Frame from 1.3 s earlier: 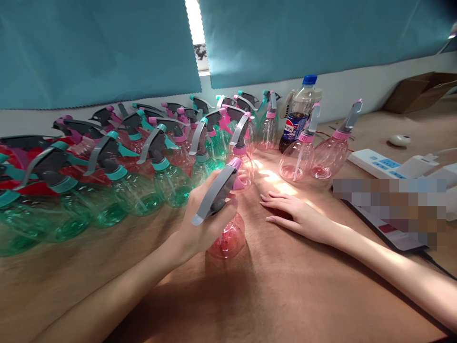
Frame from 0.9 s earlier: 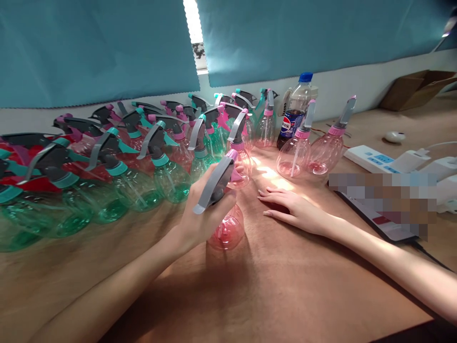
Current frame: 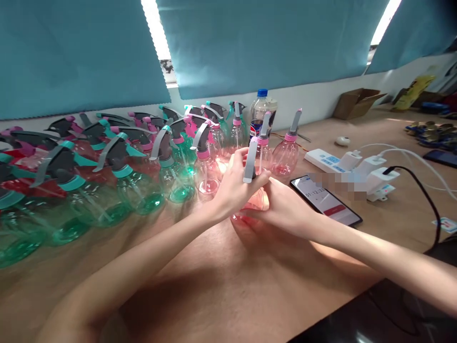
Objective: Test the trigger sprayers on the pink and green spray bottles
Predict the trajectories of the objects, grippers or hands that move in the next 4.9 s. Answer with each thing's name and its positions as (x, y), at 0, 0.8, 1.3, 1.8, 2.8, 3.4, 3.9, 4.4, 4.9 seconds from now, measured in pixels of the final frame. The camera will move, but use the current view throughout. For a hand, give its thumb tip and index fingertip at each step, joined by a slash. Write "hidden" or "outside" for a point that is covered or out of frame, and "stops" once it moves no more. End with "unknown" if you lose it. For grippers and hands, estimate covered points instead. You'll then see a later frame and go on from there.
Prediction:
pink spray bottle with grey trigger head: (251, 189) (235, 159) stops
pink spray bottle with grey trigger head: (263, 151) (263, 151) (263, 151) (260, 150) hidden (199, 219) (169, 226) (170, 225) (172, 224)
left hand: (268, 173)/(255, 149) (221, 211)/(226, 194) (230, 208)/(232, 196) (256, 199)/(257, 195) (251, 198)/(248, 198) (213, 199)/(205, 183) (172, 212)/(166, 205) unknown
right hand: (241, 209)/(243, 184) (228, 172)/(235, 151) (227, 171)/(234, 148) (263, 153)/(270, 142) unknown

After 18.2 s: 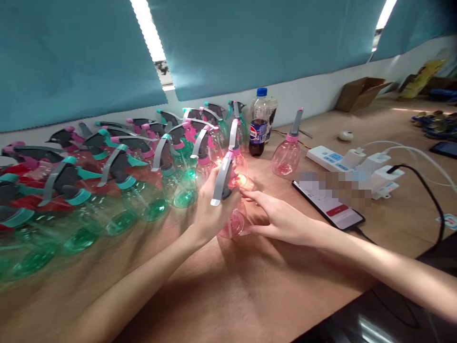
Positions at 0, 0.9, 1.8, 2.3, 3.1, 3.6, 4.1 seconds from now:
pink spray bottle with grey trigger head: (228, 205) (273, 165) (262, 152) stops
pink spray bottle with grey trigger head: (289, 149) (289, 149) (289, 149) (293, 149) (303, 151) (231, 213) (193, 236)
left hand: (236, 189)/(234, 174) (257, 202)/(247, 179) (254, 215)/(259, 204) (273, 211)/(275, 201) (258, 206)/(257, 193) (232, 221)/(214, 182) (198, 218)/(192, 211)
right hand: (244, 232)/(235, 192) (266, 178)/(272, 159) (262, 167)/(266, 147) unknown

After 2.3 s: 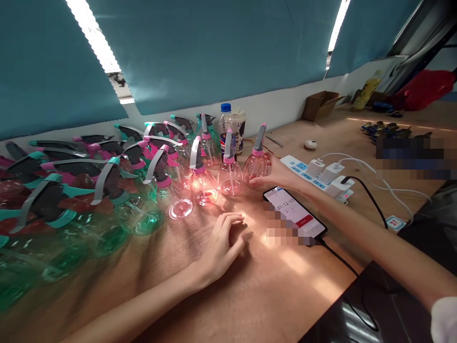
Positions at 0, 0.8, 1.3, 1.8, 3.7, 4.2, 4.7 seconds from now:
pink spray bottle with grey trigger head: (260, 164) (266, 171) (195, 244) (147, 280) (132, 285) (134, 284) (135, 282)
left hand: (242, 233)/(245, 223) (225, 232)/(224, 218) (192, 258)/(171, 213) (146, 264)/(142, 254) (136, 271)/(133, 265) unknown

